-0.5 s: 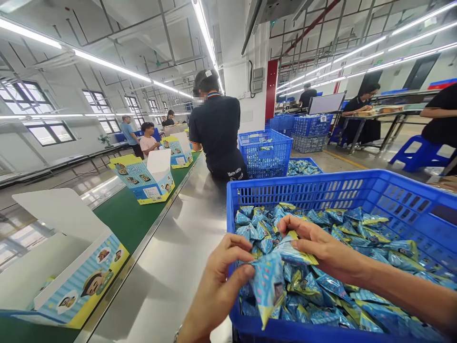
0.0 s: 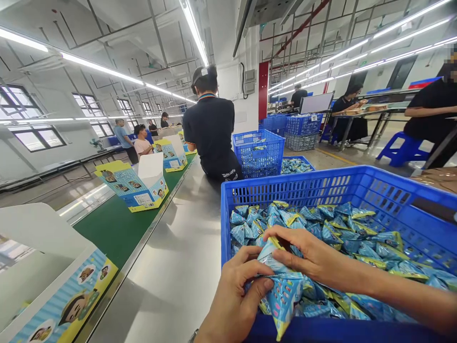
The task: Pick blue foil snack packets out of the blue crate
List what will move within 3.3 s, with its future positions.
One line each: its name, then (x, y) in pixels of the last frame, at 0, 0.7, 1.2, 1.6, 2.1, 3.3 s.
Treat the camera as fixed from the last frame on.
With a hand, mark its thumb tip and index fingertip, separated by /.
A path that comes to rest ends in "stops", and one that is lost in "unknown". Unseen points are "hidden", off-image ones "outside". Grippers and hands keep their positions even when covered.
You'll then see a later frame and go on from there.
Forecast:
blue foil snack packet: (283, 298) (253, 273) (277, 283) (275, 289) (266, 278) (267, 280)
blue foil snack packet: (272, 254) (279, 247) (266, 252) (263, 256) (256, 247) (255, 248)
left hand: (275, 280)/(284, 285) (244, 249)/(246, 259) (269, 265)/(271, 269) (264, 268)/(267, 276) (256, 261)/(261, 267) (256, 261)/(261, 268)
right hand: (268, 251)/(264, 244) (276, 241)/(284, 239) (274, 256)/(281, 254) unknown

